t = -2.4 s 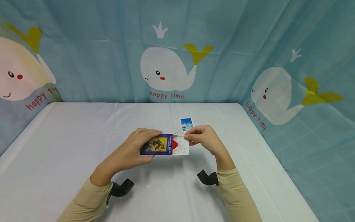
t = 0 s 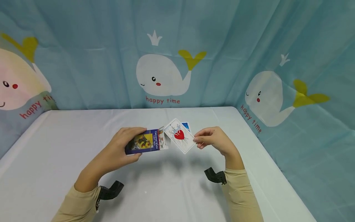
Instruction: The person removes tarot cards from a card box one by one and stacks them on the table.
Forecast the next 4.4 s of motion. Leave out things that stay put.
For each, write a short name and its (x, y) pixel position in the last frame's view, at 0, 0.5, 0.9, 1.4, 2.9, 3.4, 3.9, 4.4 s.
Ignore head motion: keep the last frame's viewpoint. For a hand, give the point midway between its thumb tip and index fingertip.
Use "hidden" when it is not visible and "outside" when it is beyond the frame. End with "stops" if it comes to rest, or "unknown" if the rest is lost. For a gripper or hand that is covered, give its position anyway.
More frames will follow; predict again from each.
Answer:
tarot card with red heart: (180, 136) (187, 124) (186, 123) (186, 124) (184, 130) stops
right hand: (191, 140) (196, 131) (193, 130) (191, 130) (189, 137) (189, 138) (189, 136) (186, 131)

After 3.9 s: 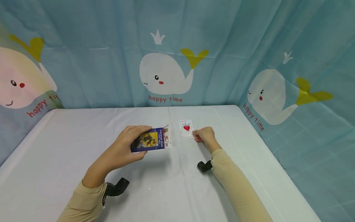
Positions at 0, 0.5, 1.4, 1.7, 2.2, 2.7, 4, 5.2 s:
right hand: (191, 134) (189, 129) (185, 131) (184, 127) (182, 127) (181, 129) (183, 119) (174, 136)

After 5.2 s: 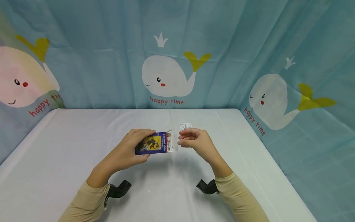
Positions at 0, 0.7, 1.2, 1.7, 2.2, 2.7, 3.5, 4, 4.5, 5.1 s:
tarot card with green and red figure under blue sky: (169, 142) (172, 145) (174, 148) (175, 145) (178, 142) (181, 142) (183, 147) (182, 149) (184, 152) (190, 140)
right hand: (175, 139) (172, 140) (170, 141) (174, 138) (184, 134) (190, 135) (193, 142) (194, 147) (196, 152) (201, 146)

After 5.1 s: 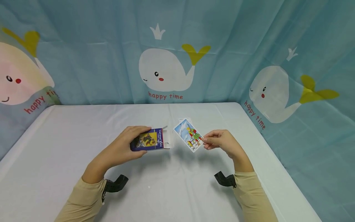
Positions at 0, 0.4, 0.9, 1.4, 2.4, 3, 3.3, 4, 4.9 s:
tarot card with green and red figure under blue sky: (189, 135) (191, 125) (189, 121) (188, 123) (187, 126) stops
right hand: (200, 141) (200, 133) (195, 129) (192, 130) (191, 132) (191, 133) (192, 133) (191, 133) (181, 128)

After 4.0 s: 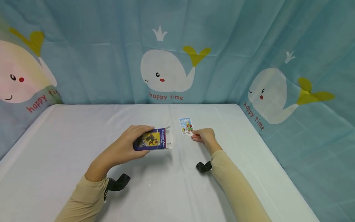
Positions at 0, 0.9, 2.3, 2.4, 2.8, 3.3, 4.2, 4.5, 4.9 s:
purple tarot card box: (150, 139) (151, 139) (154, 141) (154, 141) (156, 142) (158, 144) (156, 142) stops
left hand: (147, 141) (148, 141) (151, 142) (152, 142) (153, 143) (155, 145) (153, 144) stops
right hand: (191, 133) (182, 128) (171, 138) (171, 138) (170, 139) (170, 139) (180, 138) (180, 137) (188, 135)

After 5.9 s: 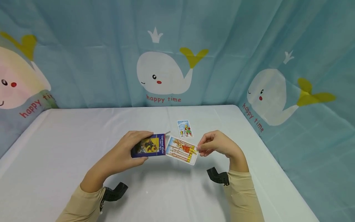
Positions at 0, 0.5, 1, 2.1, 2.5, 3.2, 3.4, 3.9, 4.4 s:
tarot card with wands and orange figure: (182, 150) (181, 146) (188, 129) (188, 125) (186, 125) (185, 126) stops
right hand: (195, 151) (196, 150) (200, 138) (192, 133) (190, 133) (189, 134) stops

